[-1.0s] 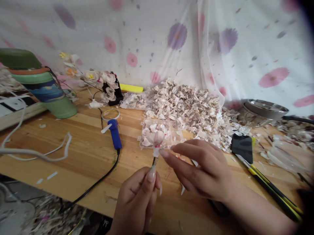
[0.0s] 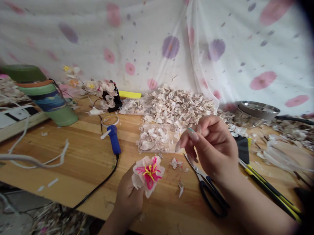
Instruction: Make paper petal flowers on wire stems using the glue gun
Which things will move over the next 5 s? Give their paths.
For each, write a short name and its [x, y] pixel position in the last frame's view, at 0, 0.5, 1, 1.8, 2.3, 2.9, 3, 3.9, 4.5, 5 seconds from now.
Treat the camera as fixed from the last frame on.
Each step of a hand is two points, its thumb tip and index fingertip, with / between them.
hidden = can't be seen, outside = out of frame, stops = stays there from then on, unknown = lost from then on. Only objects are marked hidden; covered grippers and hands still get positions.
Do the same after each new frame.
paper flower with pink center on wire stem: [147, 176] [158, 171] [158, 167] [141, 155] [146, 152] [143, 152] [143, 152] [129, 153] [108, 163] [90, 170]
blue hot glue gun: [114, 139] [114, 139] [114, 139] [114, 139] [114, 139] [114, 139] [114, 139] [114, 139] [114, 139] [89, 139]
left hand: [150, 170]/[150, 182] [149, 170]/[157, 178] [151, 171]/[157, 172] [152, 165]/[150, 165] [156, 168]/[152, 168] [153, 164]/[152, 166] [153, 163]/[154, 168] [137, 167]/[142, 175] [111, 182]/[121, 187] [90, 190]/[101, 198]
right hand: [191, 135]/[204, 135] [190, 132]/[186, 128] [195, 131]/[201, 142] [180, 128]/[181, 129] [185, 121]/[183, 128] [178, 125]/[184, 138] [177, 124]/[181, 138] [181, 233]/outside [110, 156]/[112, 157] [106, 148]/[114, 142]

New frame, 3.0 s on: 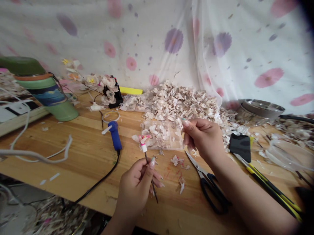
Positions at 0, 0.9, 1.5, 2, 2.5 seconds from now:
paper flower with pink center on wire stem: [144, 149] [130, 149] [109, 159] [91, 166] [87, 165]
blue hot glue gun: [115, 135] [115, 135] [115, 135] [114, 132] [130, 134]
left hand: [155, 160]/[155, 165] [139, 163]/[143, 171] [112, 178]/[122, 183] [91, 185]/[103, 193] [85, 182]/[100, 191]
right hand: [180, 121]/[184, 135] [183, 229]/outside [111, 152]/[113, 153] [107, 144]/[115, 138] [121, 138]/[123, 142]

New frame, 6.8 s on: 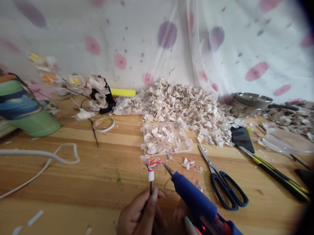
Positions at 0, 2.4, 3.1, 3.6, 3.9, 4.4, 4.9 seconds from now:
paper flower with pink center on wire stem: hidden [150, 166] [159, 164] [173, 164] [171, 164] [182, 170] [191, 176]
pale paper petal: hidden [172, 133] [192, 186] [204, 176] [212, 157] [214, 175] [204, 169]

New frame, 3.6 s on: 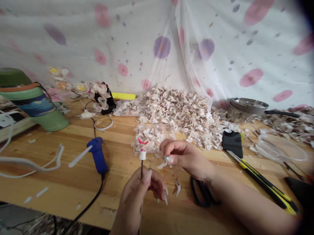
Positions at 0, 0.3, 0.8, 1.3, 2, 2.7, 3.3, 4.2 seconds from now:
paper flower with pink center on wire stem: [143, 155] [144, 156] [154, 162] [162, 168] [165, 169] [158, 168] [156, 169] [157, 173]
pale paper petal: [162, 164] [172, 151] [169, 165] [168, 161] [166, 155] [159, 156] [157, 156] [158, 158]
left hand: [153, 169]/[154, 189] [155, 170]/[156, 193] [158, 177]/[160, 210] [163, 184]/[165, 218] [166, 186]/[169, 224] [160, 185]/[163, 224] [157, 185]/[161, 223] [158, 190]/[159, 233]
right hand: [167, 161]/[168, 161] [174, 149]/[177, 150] [167, 167]/[176, 164] [166, 159]/[170, 159] [168, 152]/[172, 154] [172, 171]/[161, 175] [171, 171]/[160, 170] [171, 175]/[160, 172]

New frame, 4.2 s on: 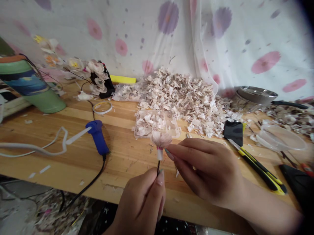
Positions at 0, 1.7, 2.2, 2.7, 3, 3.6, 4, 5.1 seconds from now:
paper flower with pink center on wire stem: [160, 155] [158, 177] [154, 165] [159, 171] [145, 150] [152, 144] [154, 147] [158, 154]
left hand: [160, 171]/[161, 207] [154, 163]/[158, 172] [151, 163]/[154, 172] [157, 160]/[157, 170] [159, 165]/[167, 177] [162, 159]/[166, 176] [163, 166]/[168, 182] [164, 175]/[171, 195]
right hand: [175, 156]/[164, 153] [177, 133]/[183, 138] [177, 135]/[181, 141] [179, 133]/[179, 141] [173, 140]/[170, 145] [167, 144]/[160, 135] [174, 156]/[162, 144] [181, 165]/[164, 155]

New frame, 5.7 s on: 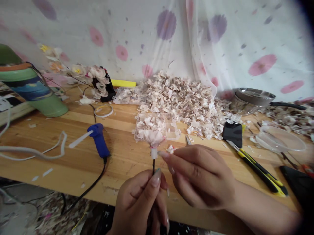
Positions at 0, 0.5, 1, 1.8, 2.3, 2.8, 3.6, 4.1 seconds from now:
paper flower with pink center on wire stem: [154, 153] [154, 152] [154, 152] [140, 147] [143, 149] [144, 152] [146, 154] [146, 155]
left hand: [160, 174]/[166, 193] [160, 172]/[166, 191] [157, 170]/[164, 188] [149, 167]/[149, 186] [150, 161]/[150, 176] [151, 163]/[152, 178] [151, 165]/[153, 180] [151, 165]/[153, 181]
right hand: [176, 168]/[161, 157] [173, 162]/[160, 151] [184, 158]/[171, 151] [185, 143]/[194, 142] [177, 122]/[183, 120] [162, 122]/[161, 121] [162, 117]/[164, 116] [163, 119]/[160, 117]

